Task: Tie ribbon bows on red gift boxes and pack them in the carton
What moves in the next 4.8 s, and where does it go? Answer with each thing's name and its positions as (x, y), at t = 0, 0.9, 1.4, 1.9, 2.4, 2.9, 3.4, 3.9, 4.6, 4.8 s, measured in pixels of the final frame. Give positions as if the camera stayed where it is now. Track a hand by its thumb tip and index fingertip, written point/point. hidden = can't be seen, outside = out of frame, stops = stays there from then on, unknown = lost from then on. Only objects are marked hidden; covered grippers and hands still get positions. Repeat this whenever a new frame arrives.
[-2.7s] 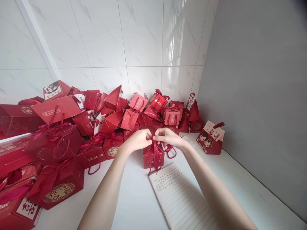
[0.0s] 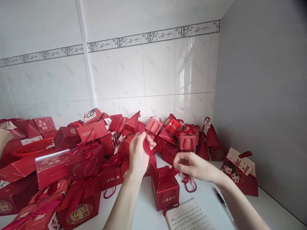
red satin ribbon: (150, 152) (164, 136) (169, 142) (168, 138) (165, 150) (166, 147) (166, 144) (161, 151) (165, 172) (166, 173)
left hand: (146, 132)/(146, 140) (162, 139)/(161, 133) (167, 140)/(168, 140) (169, 139)/(168, 142) (165, 138)/(163, 143) (168, 139)/(166, 141) (162, 136)/(161, 137) (146, 144)/(144, 147) (127, 171)/(123, 177) (126, 174)/(122, 179)
right hand: (172, 167)/(176, 168) (173, 139)/(171, 139) (172, 140)/(173, 142) (170, 140)/(173, 145) (167, 150)/(167, 149) (167, 147)/(164, 142) (172, 139)/(173, 133) (179, 143)/(180, 145) (206, 167)/(212, 170) (207, 168)/(211, 170)

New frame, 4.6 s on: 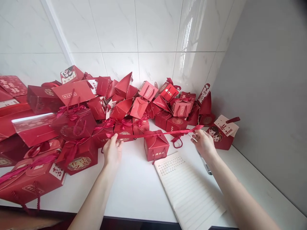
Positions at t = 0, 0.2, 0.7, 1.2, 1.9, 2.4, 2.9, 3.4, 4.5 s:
small red gift box with cord handles: (156, 146) (156, 146) (156, 146) (156, 146) (156, 146) (152, 147) (152, 148) (152, 149) (132, 166)
red satin ribbon: (156, 134) (156, 135) (156, 136) (155, 138) (154, 139) (153, 140) (152, 139) (153, 140) (136, 145)
left hand: (119, 134)/(115, 138) (117, 136)/(114, 140) (116, 140)/(111, 144) (124, 140)/(117, 136) (147, 141)/(143, 149) (144, 145)/(137, 150) (143, 143)/(135, 149) (144, 145)/(137, 149) (124, 153)/(118, 160)
right hand: (194, 130)/(198, 132) (194, 131)/(197, 132) (193, 131)/(196, 132) (186, 128)/(192, 126) (164, 140)/(166, 145) (164, 139)/(166, 144) (163, 143)/(167, 145) (162, 144)/(165, 147) (148, 151)/(154, 153)

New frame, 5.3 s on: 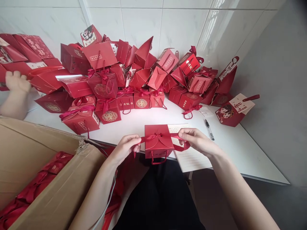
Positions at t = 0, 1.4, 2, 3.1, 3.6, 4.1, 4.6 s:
red satin ribbon: (158, 136) (153, 130) (155, 128) (152, 128) (154, 132) (154, 131) (156, 129)
left hand: (142, 140)/(136, 147) (148, 130)/(149, 134) (151, 123)/(156, 122) (147, 128)/(148, 129) (152, 120)/(153, 123) (150, 133)/(154, 133) (154, 129)/(158, 133)
right hand: (177, 134)/(179, 141) (155, 130)/(152, 129) (157, 130)/(158, 127) (156, 129)/(156, 129) (157, 131)/(158, 124) (158, 130)/(158, 126) (159, 129)/(159, 127)

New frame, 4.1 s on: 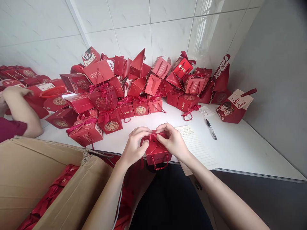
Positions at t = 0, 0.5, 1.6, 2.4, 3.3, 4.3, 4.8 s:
red satin ribbon: (153, 136) (155, 135) (154, 137) (154, 138) (154, 141) (155, 140) (158, 142)
left hand: (149, 139)/(153, 138) (152, 135)/(157, 138) (150, 135)/(158, 135) (149, 136)/(156, 128) (141, 134)/(145, 143) (146, 134)/(151, 136) (151, 145)/(153, 147)
right hand: (156, 135)/(156, 131) (157, 134)/(157, 132) (159, 139)/(157, 138) (160, 138)/(158, 142) (170, 137)/(167, 140) (170, 140)/(165, 141) (170, 139)/(170, 148)

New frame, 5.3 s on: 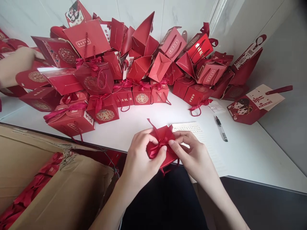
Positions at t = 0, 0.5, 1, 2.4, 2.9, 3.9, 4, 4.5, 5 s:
left hand: (161, 145)/(158, 147) (160, 143)/(156, 144) (158, 142)/(157, 144) (160, 142)/(160, 145) (162, 142)/(161, 145) (157, 141)/(162, 126) (152, 139)/(151, 122) (152, 151)/(148, 143) (153, 147)/(143, 163)
right hand: (170, 140)/(171, 149) (170, 141)/(170, 148) (174, 140)/(177, 149) (171, 144)/(173, 152) (171, 145)/(175, 154) (177, 140)/(182, 152) (177, 140)/(182, 152) (174, 143)/(179, 150) (175, 143)/(180, 152)

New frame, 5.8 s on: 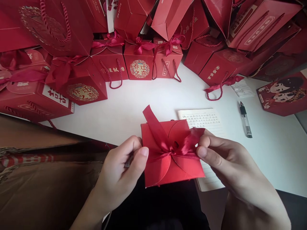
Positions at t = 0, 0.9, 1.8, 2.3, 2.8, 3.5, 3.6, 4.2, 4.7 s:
small red gift box with cord handles: (172, 154) (172, 157) (175, 160) (176, 159) (172, 159) (172, 158) (172, 158) (167, 152) (169, 153)
red satin ribbon: (172, 151) (177, 146) (176, 152) (174, 149) (173, 150) (174, 152) (174, 152) (169, 145) (174, 148)
left hand: (144, 147)/(133, 167) (165, 151)/(173, 148) (167, 153)/(179, 151) (169, 154)/(177, 145) (149, 147)/(129, 171) (146, 144)/(133, 162) (147, 144)/(135, 162) (155, 161)/(138, 119) (155, 131)/(165, 105)
right hand: (194, 145)/(202, 160) (181, 116)/(178, 126) (213, 109)/(210, 127) (192, 152)/(208, 176) (194, 152)/(207, 173) (203, 149)/(207, 167) (204, 150)/(209, 168) (179, 186)/(181, 198) (163, 205)/(159, 216)

